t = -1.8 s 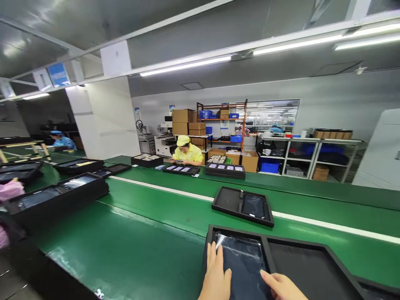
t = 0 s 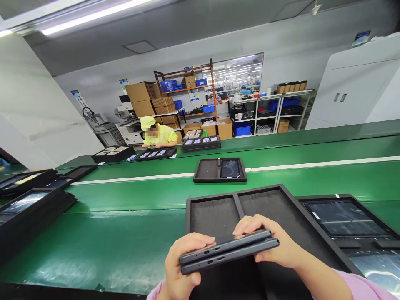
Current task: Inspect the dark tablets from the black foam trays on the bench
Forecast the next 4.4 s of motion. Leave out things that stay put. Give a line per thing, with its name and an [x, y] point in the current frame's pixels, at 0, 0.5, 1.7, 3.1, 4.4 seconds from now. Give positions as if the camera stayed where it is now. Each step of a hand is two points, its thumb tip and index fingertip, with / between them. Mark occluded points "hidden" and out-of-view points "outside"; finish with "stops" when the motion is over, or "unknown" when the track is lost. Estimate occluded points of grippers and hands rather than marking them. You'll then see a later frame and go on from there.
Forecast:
dark tablet with protective film: [230, 257] [215, 220] [218, 225] [225, 236] [232, 248]
dark tablet with protective film: [226, 247] [210, 184] [221, 219] [228, 229] [235, 242]
left hand: [196, 282]/[205, 246] [185, 200]/[190, 200] [209, 191]/[209, 187] [215, 199]/[211, 184] [215, 199]/[211, 184]
right hand: [257, 266]/[247, 237] [234, 223]/[231, 216] [213, 191]/[210, 189] [216, 199]/[212, 187] [216, 197]/[212, 185]

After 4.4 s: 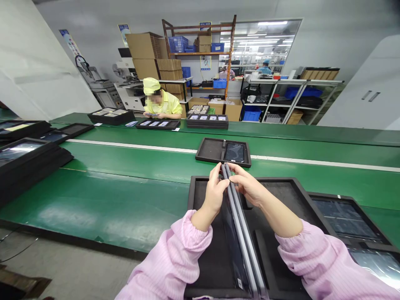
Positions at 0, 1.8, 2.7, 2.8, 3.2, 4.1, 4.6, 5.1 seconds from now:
dark tablet with protective film: [239, 233] [257, 209] [256, 201] [255, 201] [258, 200] [261, 205] [236, 200] [247, 203]
dark tablet with protective film: [248, 230] [271, 203] [270, 186] [269, 186] [271, 186] [277, 195] [249, 181] [270, 202]
left hand: [226, 181]/[221, 164] [230, 160]/[233, 164] [225, 161]/[224, 162] [225, 161]/[224, 163] [228, 161]/[227, 162] [230, 165]/[232, 166] [215, 156]/[216, 160] [227, 185]/[240, 199]
right hand: [229, 180]/[223, 166] [230, 169]/[231, 164] [278, 190]/[262, 192] [278, 190]/[266, 196] [277, 192]/[281, 201] [279, 207]/[285, 213] [246, 238]/[240, 223] [271, 235]/[279, 237]

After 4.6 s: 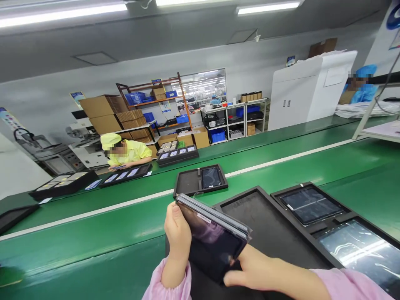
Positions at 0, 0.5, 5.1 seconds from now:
dark tablet with protective film: [209, 240] [219, 240] [219, 236]
dark tablet with protective film: [216, 214] [237, 229] [247, 225]
left hand: [174, 205]/[182, 204] [201, 225]/[217, 235] [222, 295]/[218, 272]
right hand: [231, 281]/[223, 264] [236, 269]/[246, 267] unknown

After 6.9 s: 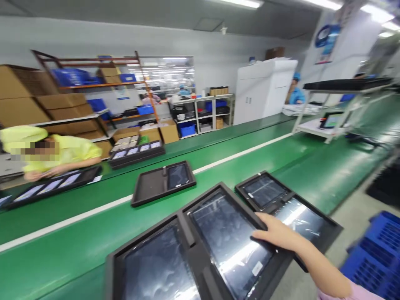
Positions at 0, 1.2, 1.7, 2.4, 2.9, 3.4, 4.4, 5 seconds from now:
dark tablet with protective film: [156, 271] [269, 185] [272, 191] stops
dark tablet with protective film: [230, 242] [309, 216] [302, 222] stops
black foam tray: [197, 257] [286, 198] [286, 206] stops
right hand: [252, 226]/[250, 216] [310, 230]/[310, 229] unknown

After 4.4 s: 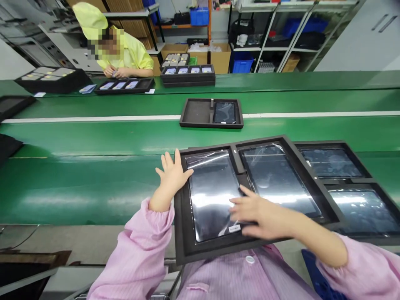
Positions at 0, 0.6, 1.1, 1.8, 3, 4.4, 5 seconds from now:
dark tablet with protective film: [278, 183] [278, 183] [278, 183] [278, 183] [286, 182] [209, 188] [227, 222]
dark tablet with protective film: [214, 194] [214, 194] [214, 194] [214, 194] [214, 194] [205, 182] [225, 216]
left hand: [191, 171]/[177, 151] [223, 165]/[219, 153] [250, 174]/[235, 159] [240, 174]/[247, 161] [266, 175]/[265, 181] [183, 208]/[179, 195] [190, 246]/[197, 209]
right hand: [243, 228]/[231, 221] [278, 149]/[271, 147] [282, 158]/[280, 166] [294, 176]/[289, 179] [300, 187]/[292, 173] [238, 204]/[232, 188] [248, 225]/[245, 197]

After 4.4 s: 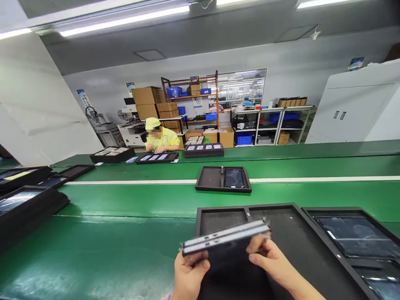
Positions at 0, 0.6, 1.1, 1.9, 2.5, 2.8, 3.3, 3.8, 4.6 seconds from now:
dark tablet with protective film: [227, 243] [244, 276] [233, 268] [232, 235] [228, 231] [228, 230] [229, 235] [233, 252] [247, 264]
dark tablet with protective film: [224, 234] [239, 265] [229, 259] [238, 233] [233, 230] [233, 228] [234, 234] [239, 250] [255, 263]
left hand: [209, 257]/[204, 249] [215, 290]/[219, 261] [211, 245]/[212, 243] [226, 198]/[225, 192] [224, 199]/[224, 194] [224, 199]/[223, 194] [226, 202]/[223, 192] [227, 205]/[224, 190] [229, 228]/[238, 211]
right hand: [252, 260]/[247, 247] [260, 277]/[256, 252] [252, 265]/[246, 250] [230, 202]/[229, 201] [226, 196]/[224, 195] [225, 197]/[224, 195] [227, 203]/[225, 194] [227, 204]/[226, 191] [240, 220]/[240, 196]

